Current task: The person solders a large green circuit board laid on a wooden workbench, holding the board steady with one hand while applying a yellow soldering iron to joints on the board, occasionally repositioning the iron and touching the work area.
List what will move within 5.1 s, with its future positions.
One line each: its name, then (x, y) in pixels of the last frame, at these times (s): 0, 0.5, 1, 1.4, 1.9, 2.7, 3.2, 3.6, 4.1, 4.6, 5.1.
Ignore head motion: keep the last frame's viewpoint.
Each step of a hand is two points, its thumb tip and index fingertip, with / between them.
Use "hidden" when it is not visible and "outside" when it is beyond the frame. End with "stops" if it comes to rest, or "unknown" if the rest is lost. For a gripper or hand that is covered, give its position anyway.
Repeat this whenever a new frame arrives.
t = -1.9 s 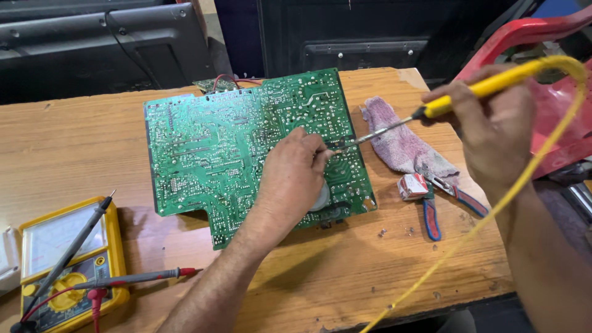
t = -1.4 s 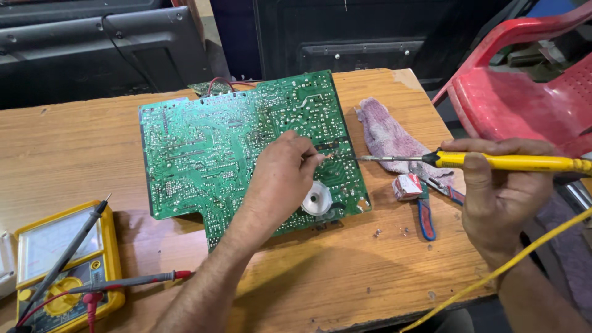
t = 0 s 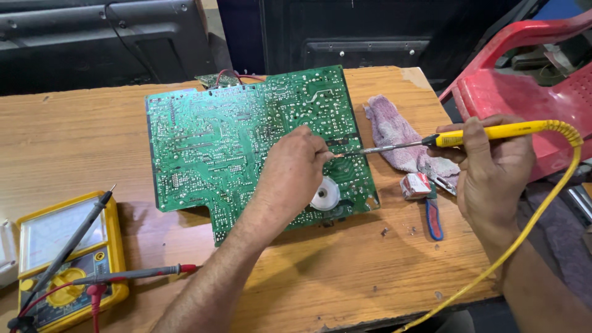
yellow soldering iron: (451, 139) (446, 136) (442, 124) (435, 117) (426, 104) (425, 98) (435, 94) (425, 97) (418, 89) (412, 83) (412, 86)
right hand: (475, 122)/(478, 126) (470, 119)/(472, 123) (459, 104)/(452, 115) (449, 95)/(443, 102) (439, 80)/(436, 83) (439, 72)/(434, 77) (453, 66)/(446, 77) (442, 71)/(438, 74) (430, 64)/(429, 61) (422, 57)/(422, 54) (423, 60)/(421, 56)

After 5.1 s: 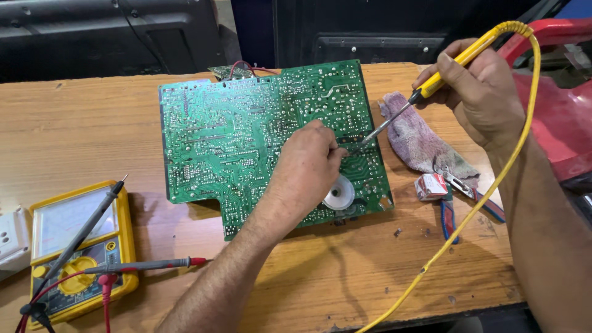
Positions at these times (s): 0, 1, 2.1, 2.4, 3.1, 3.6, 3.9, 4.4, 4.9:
yellow soldering iron: (431, 85) (433, 71) (453, 174) (446, 182) (436, 193) (433, 206) (430, 209) (433, 203) (424, 205)
left hand: (341, 153)/(330, 156) (341, 149)/(333, 150) (342, 153)/(336, 153) (342, 158)/(336, 159) (342, 147)/(336, 143) (342, 148)/(336, 146) (343, 147)/(337, 147) (342, 149)/(337, 150) (342, 150)/(335, 152)
right hand: (445, 58)/(443, 54) (449, 43)/(450, 34) (461, 176)/(495, 169) (451, 188)/(489, 176) (435, 205)/(451, 191) (431, 214)/(449, 206) (420, 218)/(441, 208) (428, 211)/(448, 202) (418, 208)/(440, 202)

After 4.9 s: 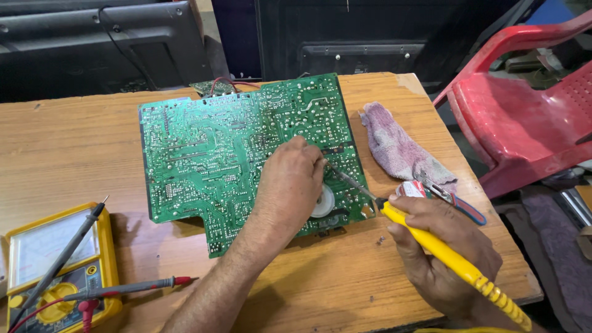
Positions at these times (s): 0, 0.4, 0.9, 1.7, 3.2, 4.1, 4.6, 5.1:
yellow soldering iron: (400, 216) (394, 210) (405, 197) (404, 194) (402, 230) (420, 204) (424, 208) (414, 210)
thin solder wire: hidden hidden hidden (300, 172) (326, 166) (327, 167) stops
left hand: (322, 163)/(315, 164) (320, 165)/(314, 166) (319, 161)/(310, 158) (372, 308)/(369, 301) (318, 169)/(312, 167) (323, 167)/(315, 169) (317, 168)/(313, 171) (322, 172)/(315, 171)
right hand: (395, 220)/(414, 214) (382, 218)/(405, 208) (400, 201)/(416, 190) (395, 195)/(416, 185) (394, 239)/(418, 228) (429, 208)/(449, 198) (431, 215)/(455, 206) (419, 220)/(439, 209)

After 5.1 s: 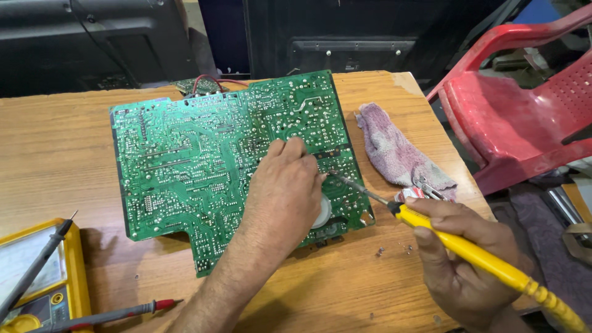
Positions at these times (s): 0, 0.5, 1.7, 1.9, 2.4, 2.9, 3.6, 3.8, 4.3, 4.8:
yellow soldering iron: (418, 220) (420, 205) (414, 209) (408, 209) (414, 207) (413, 209) (415, 210) (414, 211) (424, 201) (422, 203)
thin solder wire: (327, 174) (326, 176) (322, 169) (322, 167) (319, 164) (321, 165) stops
left hand: (318, 178)/(310, 177) (321, 182)/(311, 178) (316, 170)/(307, 170) (316, 169)/(306, 169) (313, 163)/(303, 163) (315, 166)/(303, 165) (315, 167)/(303, 168) (316, 166)/(303, 168) (318, 171)/(303, 170) (318, 171)/(303, 171)
right hand: (424, 231)/(444, 219) (424, 220)/(447, 203) (412, 207)/(427, 200) (404, 209)/(418, 198) (413, 204)/(421, 194) (410, 208)/(421, 197) (415, 213)/(429, 202) (412, 213)/(428, 200) (434, 197)/(441, 194) (426, 201)/(436, 197)

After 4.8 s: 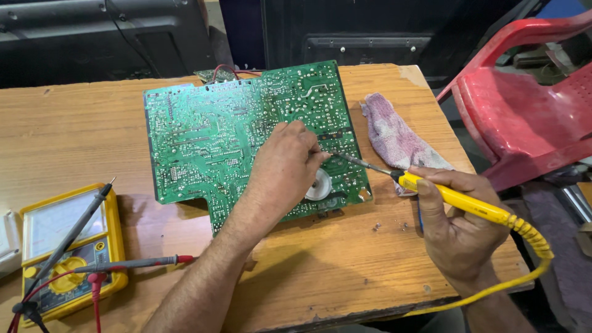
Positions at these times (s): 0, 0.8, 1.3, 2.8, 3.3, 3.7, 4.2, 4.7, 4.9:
yellow soldering iron: (418, 184) (463, 106) (401, 67) (392, 69) (391, 68) stops
thin solder wire: (330, 154) (332, 142) stops
right hand: (422, 182)/(431, 179) (497, 76)/(491, 74) (416, 28)/(405, 31) (405, 32)/(397, 27) (403, 31)/(396, 22) (402, 26)/(393, 23) (401, 27)/(390, 25) (392, 24)/(383, 21) (399, 20)/(386, 20)

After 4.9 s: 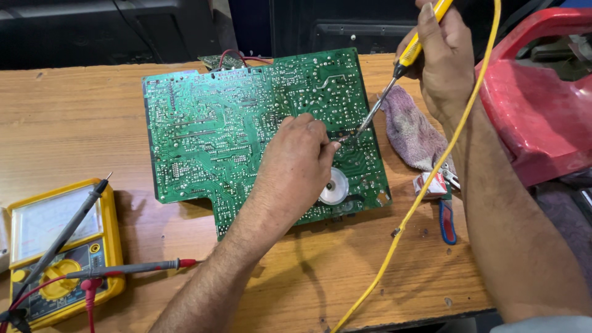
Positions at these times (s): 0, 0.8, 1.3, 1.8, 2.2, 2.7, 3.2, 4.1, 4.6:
yellow soldering iron: (411, 53) (404, 57) (406, 54) (414, 49) (474, 39) (453, 67) (444, 70) (409, 52) (378, 41)
thin solder wire: (343, 140) (342, 141) (342, 142) (342, 143) (352, 147) (349, 145) (346, 147) (344, 151) (349, 151)
right hand: (428, 2)/(412, 2) (417, 12)/(406, 4) (423, 6)/(409, 5) (435, 3)/(421, 10) (518, 3)/(511, 6) (487, 22)/(483, 30) (472, 24)/(473, 32) (418, 10)/(417, 19) (372, 0)/(370, 42)

